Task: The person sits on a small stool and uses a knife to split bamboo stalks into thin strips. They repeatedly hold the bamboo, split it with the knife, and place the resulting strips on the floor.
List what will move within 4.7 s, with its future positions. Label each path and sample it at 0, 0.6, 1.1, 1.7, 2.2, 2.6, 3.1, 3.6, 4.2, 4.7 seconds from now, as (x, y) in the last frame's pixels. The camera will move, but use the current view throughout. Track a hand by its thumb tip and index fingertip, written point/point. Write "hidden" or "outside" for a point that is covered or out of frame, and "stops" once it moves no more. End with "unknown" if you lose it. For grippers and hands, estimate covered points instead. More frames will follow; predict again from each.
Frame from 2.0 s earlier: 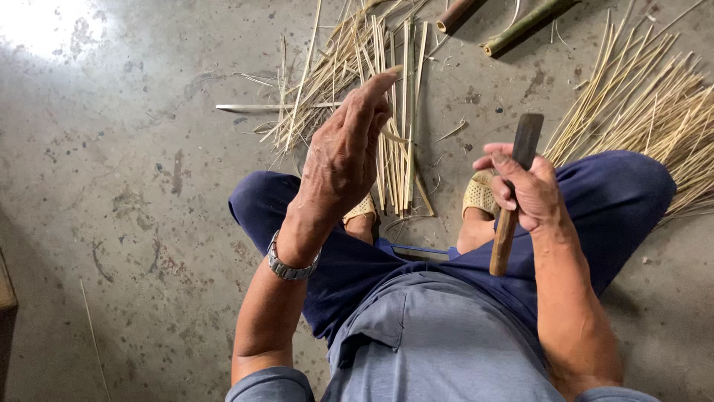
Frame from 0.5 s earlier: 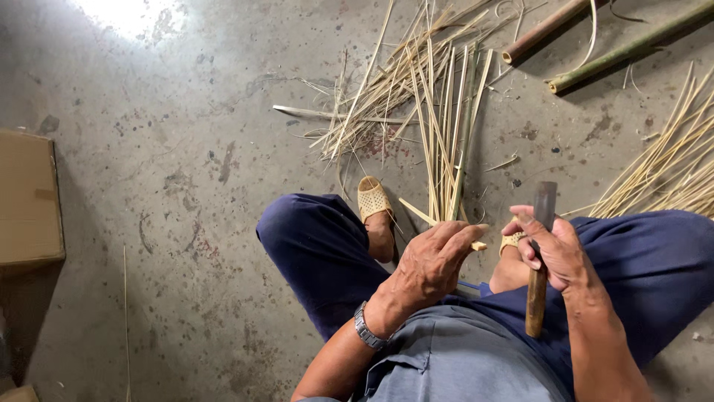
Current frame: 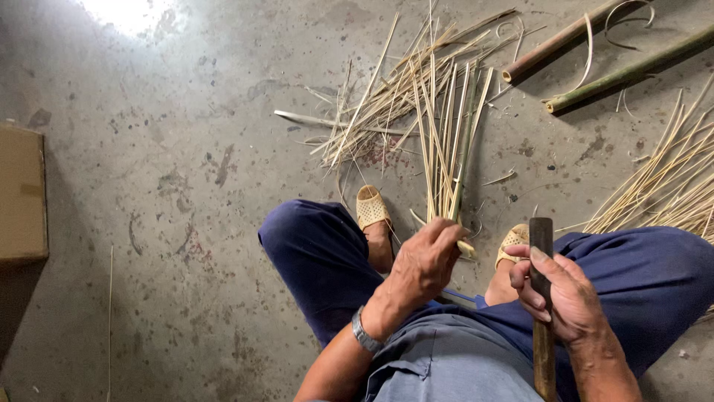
knife with wooden handle: (542, 304) (516, 295) (480, 281) (466, 279) stops
flat bamboo strip: (448, 237) (441, 220) (441, 229) (430, 224) stops
left hand: (460, 249)/(467, 230) (448, 228)/(456, 211) (442, 231)/(450, 217) (434, 229)/(441, 212) (433, 229)/(438, 213) (430, 229)/(439, 214) (427, 228)/(436, 216) stops
right hand: (539, 251)/(511, 251) (508, 262)/(487, 238) (461, 264)/(455, 220) (443, 261)/(442, 217) (441, 262)/(439, 218) (437, 266)/(439, 222) (436, 267)/(440, 249) (435, 261)/(435, 215) (433, 260)/(429, 216) (438, 260)/(429, 219)

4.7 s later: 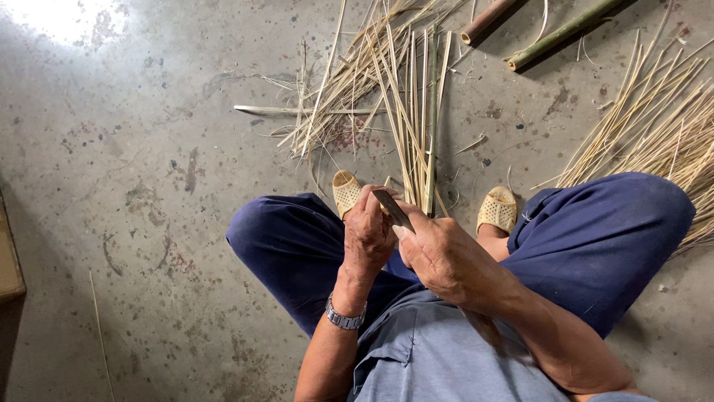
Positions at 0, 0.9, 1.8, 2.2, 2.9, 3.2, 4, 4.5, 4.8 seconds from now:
knife with wooden handle: (426, 255) (423, 251) (434, 254) (441, 260) (458, 262) (465, 271) (431, 273) (436, 259) (442, 251)
flat bamboo strip: (387, 203) (386, 202) (388, 203) (393, 199) (398, 196) (406, 195) (389, 186) (393, 174) (395, 167)
left hand: (391, 207)/(391, 196) (385, 211)/(391, 194) (387, 205)/(388, 195) (390, 205)/(389, 194) (397, 199)/(396, 193) (399, 204)/(395, 177) (390, 182)/(353, 147) (396, 165)/(338, 124) (400, 163)/(338, 124)
right hand: (401, 239)/(387, 199) (395, 243)/(388, 196) (408, 239)/(404, 197) (403, 243)/(404, 250) (420, 230)/(413, 199) (424, 224)/(428, 234) (389, 216)/(378, 193) (398, 204)/(383, 181) (403, 203)/(390, 168)

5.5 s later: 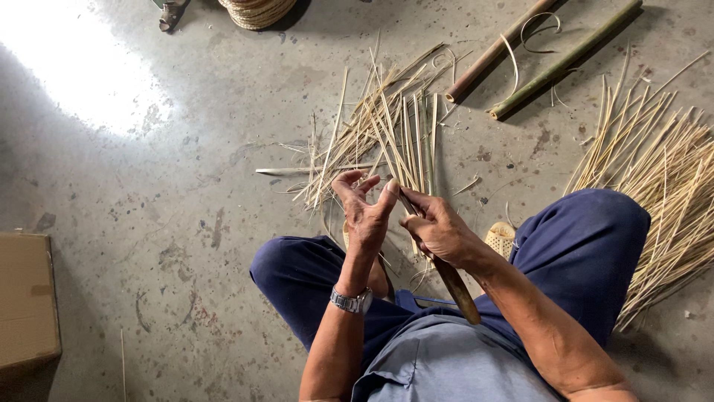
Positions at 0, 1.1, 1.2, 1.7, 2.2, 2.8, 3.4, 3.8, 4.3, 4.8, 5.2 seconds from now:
knife with wooden handle: (441, 259) (428, 233) (446, 223) (405, 256) (413, 234) (411, 230) (398, 254) (414, 240) (433, 238) (453, 231) (455, 214)
flat bamboo strip: (390, 190) (354, 209) (342, 209) (370, 200) (337, 205) (329, 210) (354, 204) (323, 221) (312, 224) (267, 216) (283, 228)
thin split bamboo strip: hidden hidden hidden hidden hidden hidden hidden (463, 177) (484, 185) (494, 192) (459, 179)
left hand: (394, 184)/(360, 172) (308, 212)/(332, 183) (297, 197)/(296, 182) (365, 191)/(356, 174) (325, 192)/(320, 181) (320, 196)/(316, 185) (360, 193)/(355, 182) (333, 204)/(331, 195) (324, 211)/(321, 203) (281, 207)/(281, 198) (247, 232)/(252, 223)
right hand: (404, 220)/(394, 190) (410, 203)/(396, 172) (431, 188)/(424, 161) (369, 212)/(369, 211) (391, 203)/(388, 192) (395, 203)/(391, 199) (373, 214)/(375, 211) (400, 214)/(398, 210) (416, 214)/(419, 212) (438, 206)/(438, 206) (452, 172)/(436, 185)

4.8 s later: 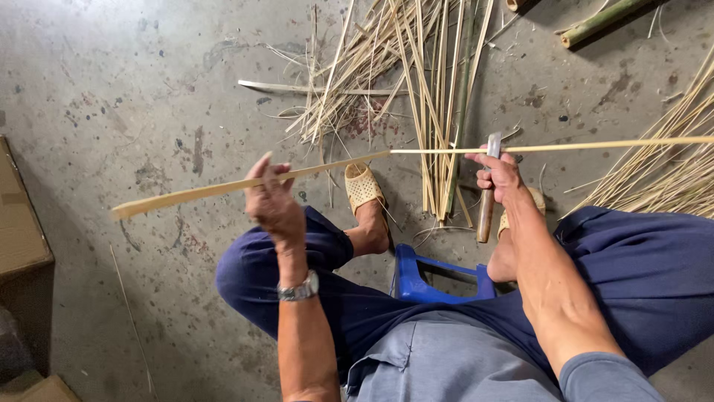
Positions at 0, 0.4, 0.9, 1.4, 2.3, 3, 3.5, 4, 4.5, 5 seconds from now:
knife with wooden handle: (489, 188) (503, 185) (576, 226) (654, 345) (541, 270) (488, 315) (480, 287) (585, 223) (652, 257) (597, 370)
flat bamboo strip: (254, 183) (277, 201) (324, 220) (364, 220) (306, 226) (416, 248) (409, 230) (348, 189) (392, 201) (487, 301)
thin split bamboo strip: (558, 146) (516, 132) (519, 126) stops
left hand: (272, 170)/(271, 157) (228, 209)/(234, 196) (242, 218)/(245, 197) (251, 194)/(257, 182) (280, 233)/(293, 204) (417, 226)/(412, 205) (416, 225)/(402, 202) (231, 214)/(228, 196) (267, 195)/(287, 192) (525, 318)/(555, 276)
right hand: (476, 154)/(475, 151) (514, 129)/(484, 139) (582, 179)/(568, 185) (601, 315)/(602, 300) (517, 228)/(508, 204) (422, 294)/(430, 270) (430, 268)/(427, 238) (639, 170)/(613, 156) (660, 210)/(644, 208) (528, 331)/(535, 315)

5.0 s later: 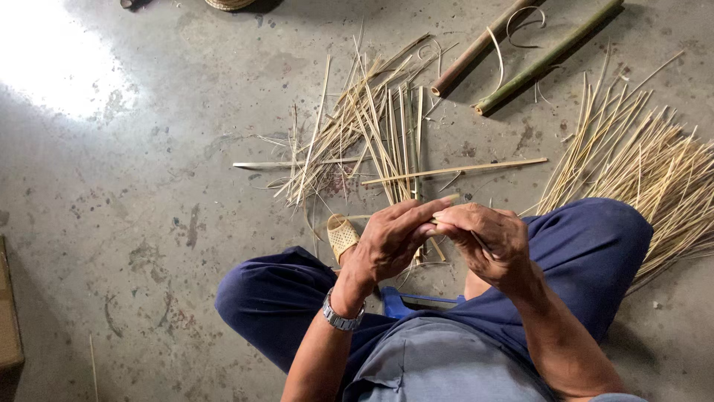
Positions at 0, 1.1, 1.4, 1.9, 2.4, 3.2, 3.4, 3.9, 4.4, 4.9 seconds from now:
knife with wooden handle: (486, 246) (403, 273) (399, 272) (397, 272) (399, 279) (405, 275) (406, 278) (413, 286) (414, 282) (411, 276)
flat bamboo strip: (413, 217) (373, 253) (371, 255) (371, 256) (373, 262) (378, 260) (380, 263) (380, 261) stops
left hand: (440, 226)/(449, 188) (373, 268)/(377, 253) (375, 270)/(378, 255) (376, 271)/(377, 256) (380, 273)/(382, 261) (387, 271)/(387, 261) (390, 277)/(388, 268) (397, 282)/(392, 277) (403, 281)/(396, 275) (403, 280)/(397, 275)
right hand: (442, 232)/(443, 217) (398, 282)/(386, 253) (396, 283)/(382, 252) (395, 284)/(379, 250) (397, 287)/(389, 265) (400, 285)/(395, 264) (404, 289)/(394, 262) (412, 300)/(408, 276) (415, 303)/(423, 292) (416, 293)/(421, 278)

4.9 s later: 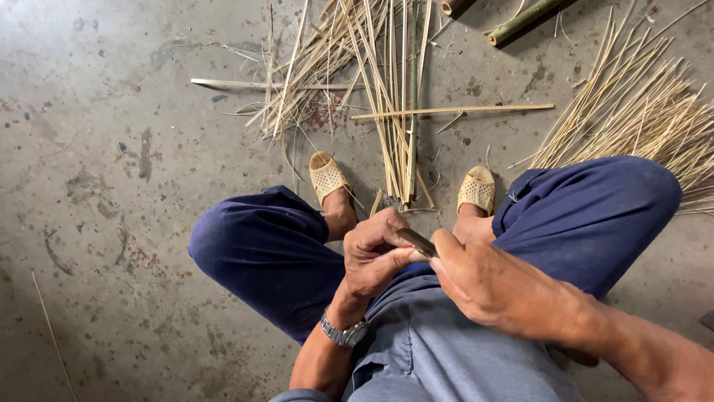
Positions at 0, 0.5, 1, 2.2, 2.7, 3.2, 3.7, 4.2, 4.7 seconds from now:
knife with wooden handle: (433, 252) (435, 241) (482, 275) (495, 242) (498, 230) (472, 206) (452, 183) (468, 179) (462, 210)
flat bamboo strip: (390, 228) (403, 225) (424, 203) (464, 175) (457, 168) (428, 168) (396, 166) (406, 163) (395, 157)
left hand: (422, 256)/(414, 249) (422, 242)/(416, 214) (447, 215)/(413, 153) (459, 165)/(437, 133) (418, 162)/(427, 150) (389, 155)/(397, 149) (370, 157)/(366, 145) (393, 167)/(381, 145) (382, 159)/(378, 145)
right hand: (437, 271)/(445, 256) (432, 258)/(442, 245) (446, 238)/(425, 205) (469, 195)/(454, 177) (478, 182)/(458, 160) (449, 164)/(436, 155) (437, 141)/(434, 155) (459, 135)/(449, 141) (451, 185)/(452, 154)

